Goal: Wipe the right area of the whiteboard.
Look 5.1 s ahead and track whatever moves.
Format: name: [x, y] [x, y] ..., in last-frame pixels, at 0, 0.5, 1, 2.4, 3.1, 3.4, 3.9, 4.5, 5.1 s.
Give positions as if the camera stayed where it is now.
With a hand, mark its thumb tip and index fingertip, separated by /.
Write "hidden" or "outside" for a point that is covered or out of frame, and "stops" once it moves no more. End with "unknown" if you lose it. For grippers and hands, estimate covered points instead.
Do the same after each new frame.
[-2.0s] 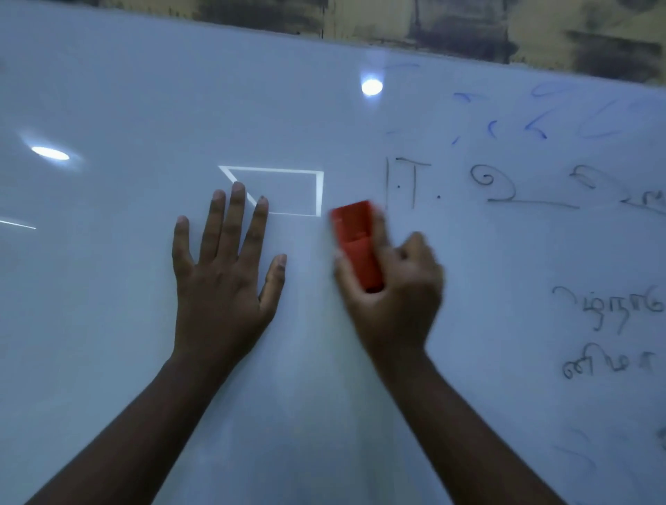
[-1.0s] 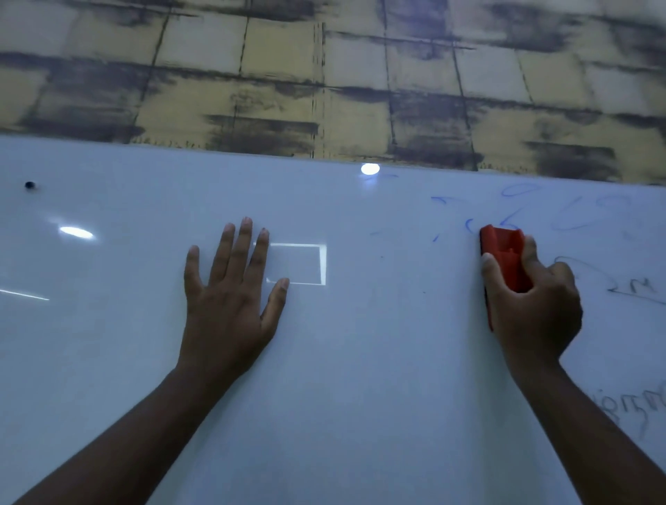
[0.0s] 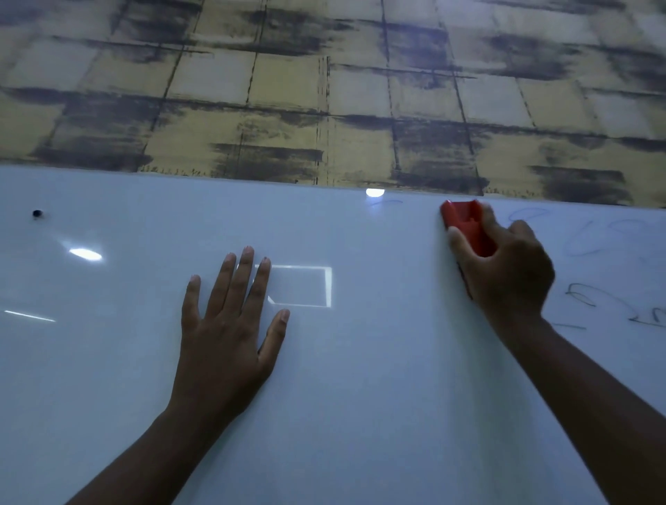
red whiteboard eraser: [469, 233] [392, 204] [383, 197] [463, 252] [581, 226] [487, 299] [607, 292] [518, 414] outside
left hand: [275, 313]/[256, 261] [277, 309]/[258, 257] [299, 290]/[277, 253] [400, 310]/[393, 262] [427, 334]/[417, 283] [428, 341]/[413, 289] [425, 358]/[410, 304] [433, 402]/[409, 340] [432, 451]/[408, 385]
right hand: [458, 227]/[491, 199] [373, 205]/[406, 179] [371, 195]/[404, 165] [465, 261]/[486, 218] [571, 235]/[598, 205] [489, 314]/[498, 271] [614, 299]/[631, 265] [522, 428]/[520, 365] outside

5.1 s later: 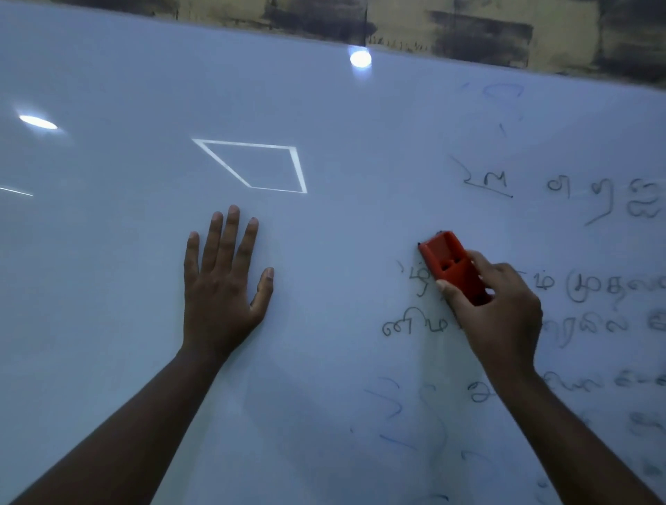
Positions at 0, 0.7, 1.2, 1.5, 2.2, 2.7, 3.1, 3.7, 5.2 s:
red whiteboard eraser: [456, 271] [352, 336] [429, 281] [337, 394] [393, 370] [410, 406] [440, 418] [341, 448] outside
left hand: [260, 267]/[242, 220] [262, 312]/[242, 266] [261, 338]/[241, 294] [263, 355]/[243, 312] [260, 392]/[242, 351] [264, 417]/[247, 375] [268, 435]/[251, 394] [278, 457]/[258, 416] [283, 496]/[266, 454]
right hand: [442, 279]/[472, 250] [356, 355]/[370, 312] [410, 299]/[440, 273] [338, 415]/[358, 376] [381, 406]/[405, 370] [394, 431]/[421, 399] [425, 422]/[458, 415] [321, 472]/[360, 446] outside

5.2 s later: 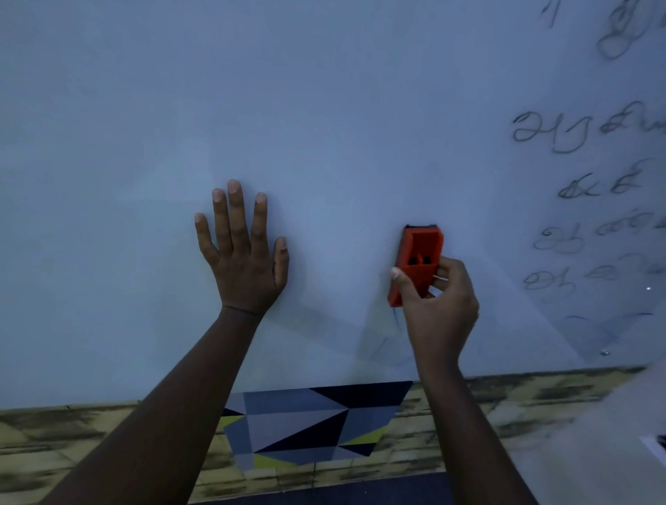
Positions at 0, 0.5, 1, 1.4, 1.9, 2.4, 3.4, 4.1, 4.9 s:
red whiteboard eraser: [416, 264] [381, 343] [353, 384] [405, 308] [340, 378] [410, 314] [430, 371] [432, 335] [328, 330]
left hand: [274, 233]/[249, 192] [277, 251]/[253, 214] [291, 287]/[263, 255] [293, 307]/[266, 277] [286, 337]/[276, 304] [334, 323]/[337, 293] [353, 325]/[371, 295] [277, 331]/[281, 295] [248, 333]/[238, 296]
right hand: [398, 270]/[431, 266] [365, 345]/[390, 354] [349, 380]/[352, 387] [406, 304]/[412, 304] [345, 370]/[336, 384] [420, 307]/[417, 314] [438, 360]/[423, 369] [427, 333]/[442, 331] [323, 347]/[341, 309]

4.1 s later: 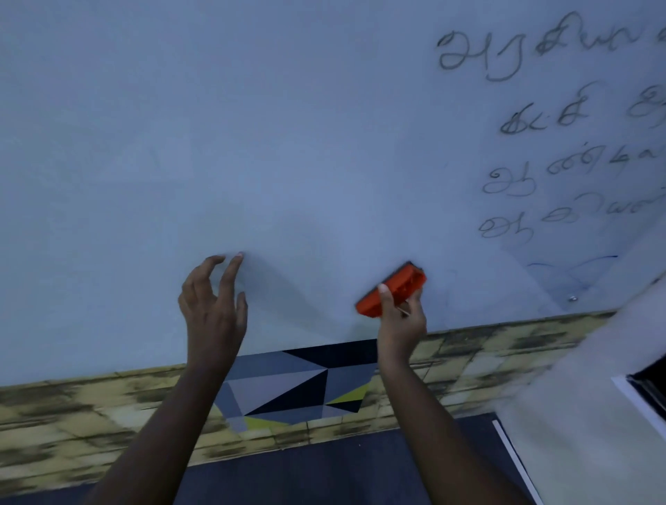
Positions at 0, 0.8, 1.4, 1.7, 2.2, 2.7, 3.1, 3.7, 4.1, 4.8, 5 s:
red whiteboard eraser: [391, 289] [282, 290] [446, 294] [463, 325] [519, 258] [468, 235] [556, 220] [416, 193] [560, 153] [461, 118] [561, 70]
left hand: [231, 294]/[228, 257] [200, 298]/[184, 261] [374, 243]/[382, 204] [413, 241]/[403, 204] [411, 241]/[397, 208] [368, 167]/[360, 128] [369, 174]/[369, 129] [368, 178]/[366, 132] [368, 180]/[365, 133] [367, 123]/[351, 66] [359, 52]/outside
right hand: [385, 287]/[403, 285] [280, 308]/[293, 268] [449, 289]/[450, 289] [471, 319]/[459, 328] [525, 256]/[538, 256] [461, 241]/[491, 215] [565, 208]/[572, 207] [402, 206]/[435, 164] [564, 145]/[588, 131] [447, 133]/[481, 78] [544, 85]/[596, 26]

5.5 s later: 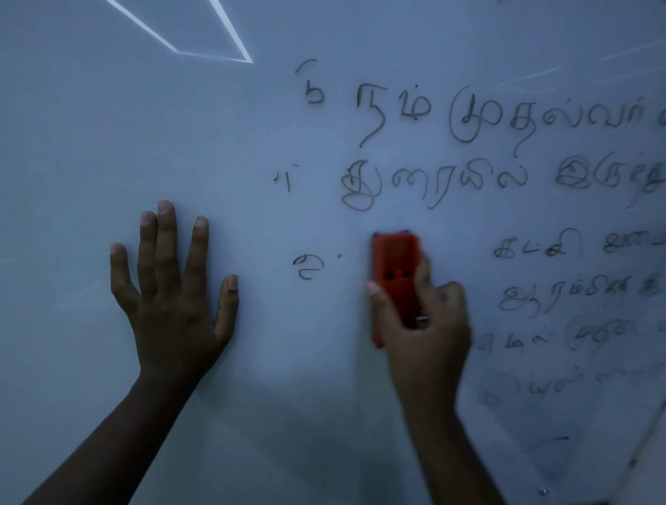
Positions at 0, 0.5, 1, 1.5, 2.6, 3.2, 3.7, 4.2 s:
red whiteboard eraser: [395, 283] [381, 254] [515, 230] [291, 201] [279, 214] [334, 79] outside outside
left hand: [221, 271]/[182, 220] [220, 276]/[186, 225] [210, 216]/[172, 153] [205, 173]/[160, 102] [200, 183]/[164, 116] [183, 86]/outside [178, 68]/outside outside
right hand: [358, 292]/[403, 259] [356, 265]/[404, 221] [506, 213]/[528, 210] [265, 220]/[310, 161] [278, 237]/[289, 166] [315, 112]/[350, 38] outside outside

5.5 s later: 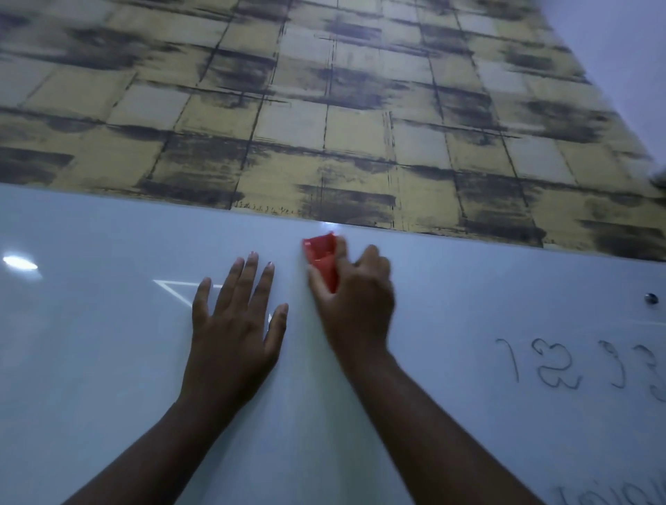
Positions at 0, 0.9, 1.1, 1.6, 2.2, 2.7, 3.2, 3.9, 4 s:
red whiteboard eraser: [325, 263] [509, 264] [520, 266] [515, 340] [589, 344] [521, 405] [597, 423] outside outside
left hand: [274, 308]/[260, 265] [289, 323]/[268, 278] [357, 335]/[334, 286] [438, 388]/[415, 331] [434, 408]/[415, 352] [434, 434]/[416, 374] [436, 468]/[416, 404] outside/[423, 467] outside/[425, 482]
right hand: [316, 266]/[350, 239] [504, 264]/[537, 245] [522, 269]/[550, 248] [513, 346]/[534, 306] [584, 349]/[609, 315] [512, 424]/[528, 367] [600, 435]/[605, 376] outside outside

